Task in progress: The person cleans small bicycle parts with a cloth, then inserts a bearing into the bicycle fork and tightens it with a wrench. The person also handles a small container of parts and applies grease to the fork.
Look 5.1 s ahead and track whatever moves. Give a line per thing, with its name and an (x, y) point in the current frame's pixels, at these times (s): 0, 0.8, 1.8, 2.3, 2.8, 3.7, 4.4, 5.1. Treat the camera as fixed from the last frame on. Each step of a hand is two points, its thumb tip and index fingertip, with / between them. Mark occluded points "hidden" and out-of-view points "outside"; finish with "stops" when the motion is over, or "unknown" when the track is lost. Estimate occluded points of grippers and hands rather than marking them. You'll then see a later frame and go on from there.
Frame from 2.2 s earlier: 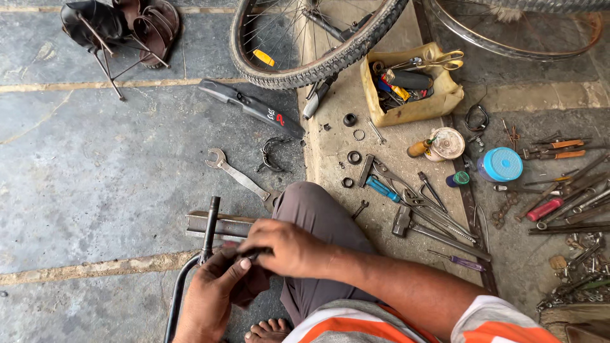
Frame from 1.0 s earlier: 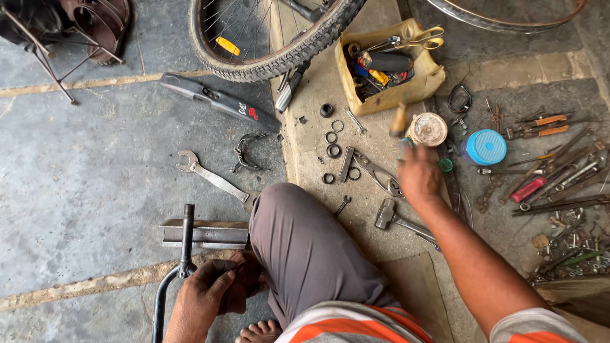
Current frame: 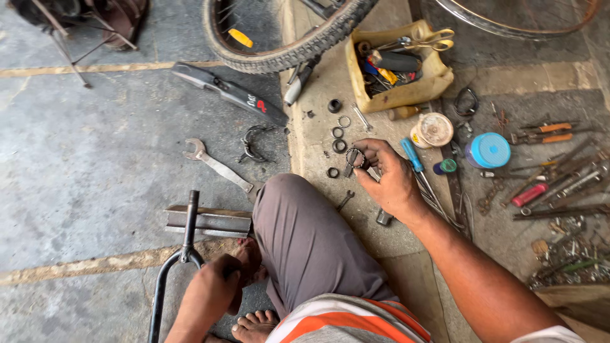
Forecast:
dark red cloth: (238, 278) outside outside outside outside outside (218, 293) (209, 261)
worn ball bearing cage: (356, 158) (234, 254) (214, 257) (216, 255) (215, 254) (221, 254) (255, 229) hidden
left hand: (237, 272)/(236, 266) (221, 266)/(226, 257) (211, 267)/(215, 259) (216, 267)/(213, 258) (215, 265)/(211, 258) (217, 268)/(208, 252) (228, 251)/(215, 231) (236, 246)/(228, 242)
right hand: (357, 174)/(359, 146) (257, 258)/(225, 226) (229, 253)/(221, 245) (229, 248)/(219, 235) (229, 248)/(223, 240) (244, 255)/(228, 256) (267, 227)/(259, 223) (447, 178)/(442, 176)

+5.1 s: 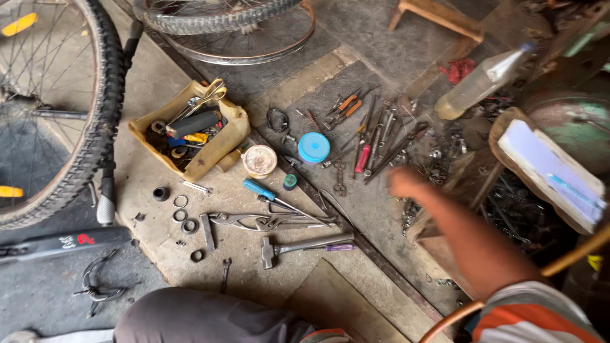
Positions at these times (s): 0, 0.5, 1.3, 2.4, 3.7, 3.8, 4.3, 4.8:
dark red cloth: outside (136, 335) outside outside outside stops
small purple parts container: (312, 151) (312, 151) (312, 151) (411, 156) (240, 328) (239, 336) (246, 304) (254, 303)
round blue container lid: (314, 147) (314, 147) (314, 147) (412, 151) (245, 327) (244, 341) (308, 229) (285, 250)
left hand: (184, 314)/(178, 310) (167, 290)/(176, 289) outside (184, 341)/(177, 332) (210, 298)/(236, 293) (212, 298)/(242, 294) (189, 296)/(237, 282) (209, 285)/(245, 280)
right hand: (394, 181)/(390, 180) (341, 226)/(334, 206) (237, 249)/(238, 245) (391, 165)/(426, 129) outside/(200, 327) outside (296, 236)/(288, 208) (248, 314)/(239, 305)

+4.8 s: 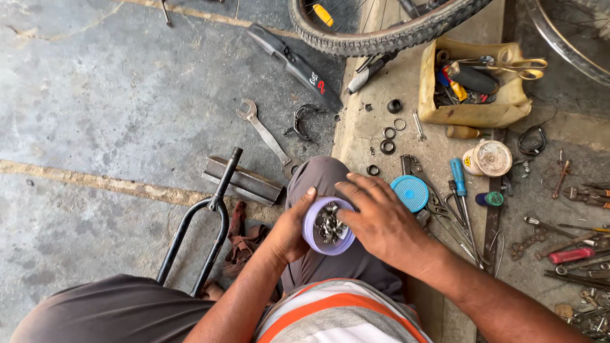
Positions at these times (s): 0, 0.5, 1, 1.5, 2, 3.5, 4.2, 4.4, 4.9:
small purple parts container: (330, 226) (329, 226) (330, 229) (329, 227) (330, 239) stops
shiny ball bearing cage: hidden (343, 229) (345, 221) (352, 219) (344, 226) (350, 221) (353, 220) (352, 220) (348, 213)
tangled bunch of spare bearing cages: (330, 223) (329, 225) (332, 227) (333, 225) (336, 243) (333, 231) (328, 227) (326, 228) (341, 230)
left hand: (310, 189)/(335, 203) (310, 190)/(335, 205) (312, 193)/(336, 210) (311, 192)/(336, 209) (320, 209)/(322, 205) (342, 237)/(339, 210) (341, 233)/(337, 212) (345, 233)/(340, 212) (330, 221)/(337, 219)
right hand: (347, 224)/(344, 214) (350, 225)/(350, 219) (351, 223)/(353, 215) (355, 214)/(353, 212) (349, 220)/(348, 220) (358, 217)/(356, 218) (357, 214)/(348, 210) (355, 211)/(349, 212) (356, 213)/(352, 204)

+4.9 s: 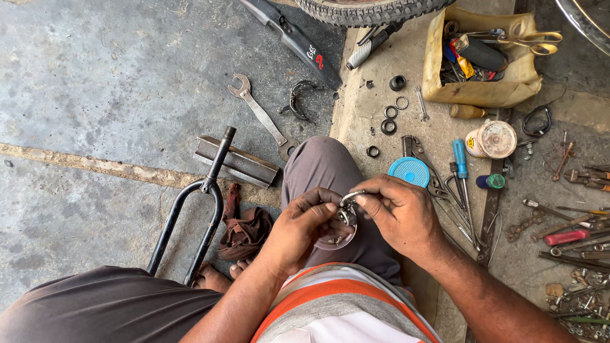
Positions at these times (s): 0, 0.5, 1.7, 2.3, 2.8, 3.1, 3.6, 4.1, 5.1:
small purple parts container: (335, 229) (335, 229) (335, 229) (335, 229) (335, 229) (335, 229) (324, 199) (316, 193) (342, 184)
round blue container lid: (409, 174) (409, 174) (409, 174) (409, 174) (409, 174) (409, 174) (406, 161) (330, 194) (357, 192)
shiny ball bearing cage: (353, 199) (355, 200) (370, 185) (407, 95) (405, 92) (390, 93) stops
tangled bunch of spare bearing cages: (343, 215) (344, 217) (333, 221) (329, 207) (314, 201) (316, 202) (320, 197) hidden hidden
left hand: (332, 206)/(339, 203) (335, 212)/(344, 200) (328, 227)/(328, 212) (319, 226)/(327, 204) (317, 211)/(314, 190) (311, 207)/(297, 193) (301, 202)/(304, 180) (298, 182)/(311, 168) (308, 184)/(307, 154)
right hand: (360, 198)/(356, 189) (361, 202)/(354, 186) (379, 184)/(379, 172) (401, 109)/(407, 104) (397, 112)/(399, 104) (429, 115)/(433, 108) (386, 173)/(409, 137) (326, 225)/(310, 174) (329, 216)/(348, 157)

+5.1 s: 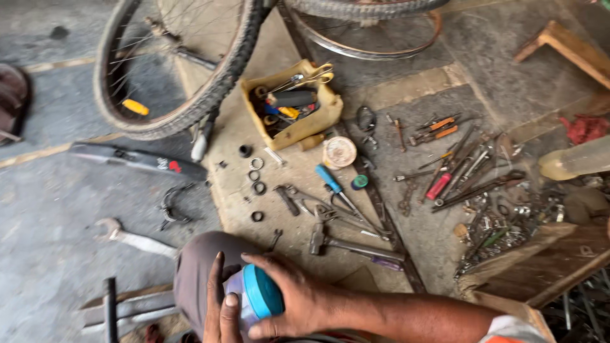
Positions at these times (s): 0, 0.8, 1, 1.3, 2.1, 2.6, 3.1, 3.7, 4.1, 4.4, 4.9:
black bicycle fork: (112, 333) outside (135, 332) (146, 331) (71, 342) outside outside outside outside outside outside
dark metal bearing race ring: (254, 175) (254, 175) (254, 175) (254, 175) (254, 175) (258, 181) (245, 187) (168, 217) outside outside outside
small purple parts container: (243, 295) (398, 172) (398, 172) (398, 172) (398, 172) (398, 172) (398, 172) (398, 172) hidden hidden hidden
round blue container lid: (263, 292) (401, 170) (401, 170) (401, 170) (401, 170) (401, 170) (401, 170) (401, 170) hidden hidden hidden
left hand: (230, 295)/(221, 260) outside outside (176, 337)/(156, 340) (95, 341)/outside outside outside outside outside outside outside

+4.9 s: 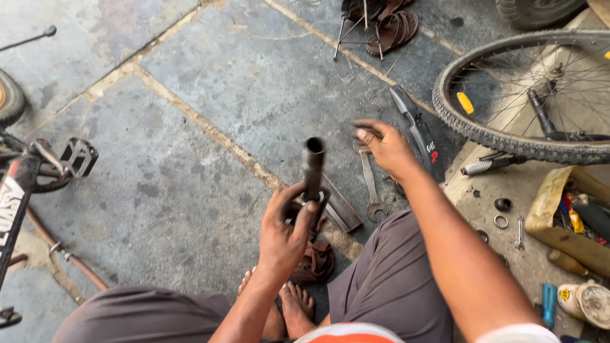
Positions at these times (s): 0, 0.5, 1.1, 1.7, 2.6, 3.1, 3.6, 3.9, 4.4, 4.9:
black bicycle fork: (311, 198) (286, 198) (283, 193) (285, 196) (289, 174) (285, 170) (289, 176) (292, 196) (288, 199) (285, 180)
dark metal bearing race ring: (311, 194) (286, 200) (283, 189) (285, 193) (288, 172) (284, 168) (286, 174) (291, 193) (288, 196) (284, 176)
large flat double-ended wrench: (369, 178) (367, 173) (361, 190) (352, 207) (357, 186) (352, 188) (346, 200) (361, 204) (357, 192) (369, 213)
left hand: (313, 204)/(304, 183) (293, 204)/(284, 194) (286, 194)/(276, 187) (289, 199)/(277, 191) (300, 186)/(282, 162) (296, 183)/(282, 160) (297, 185)/(283, 159) (294, 196)/(283, 184) (293, 201)/(278, 192) (292, 193)/(277, 185)
right hand: (358, 140)/(355, 133) (362, 183)/(375, 173) (355, 199)/(351, 167) (342, 229)/(345, 180) (352, 182)/(353, 172) (338, 176)/(342, 169) (350, 190)/(350, 181) (360, 197)/(357, 170) (356, 206)/(351, 181) (361, 216)/(360, 206)

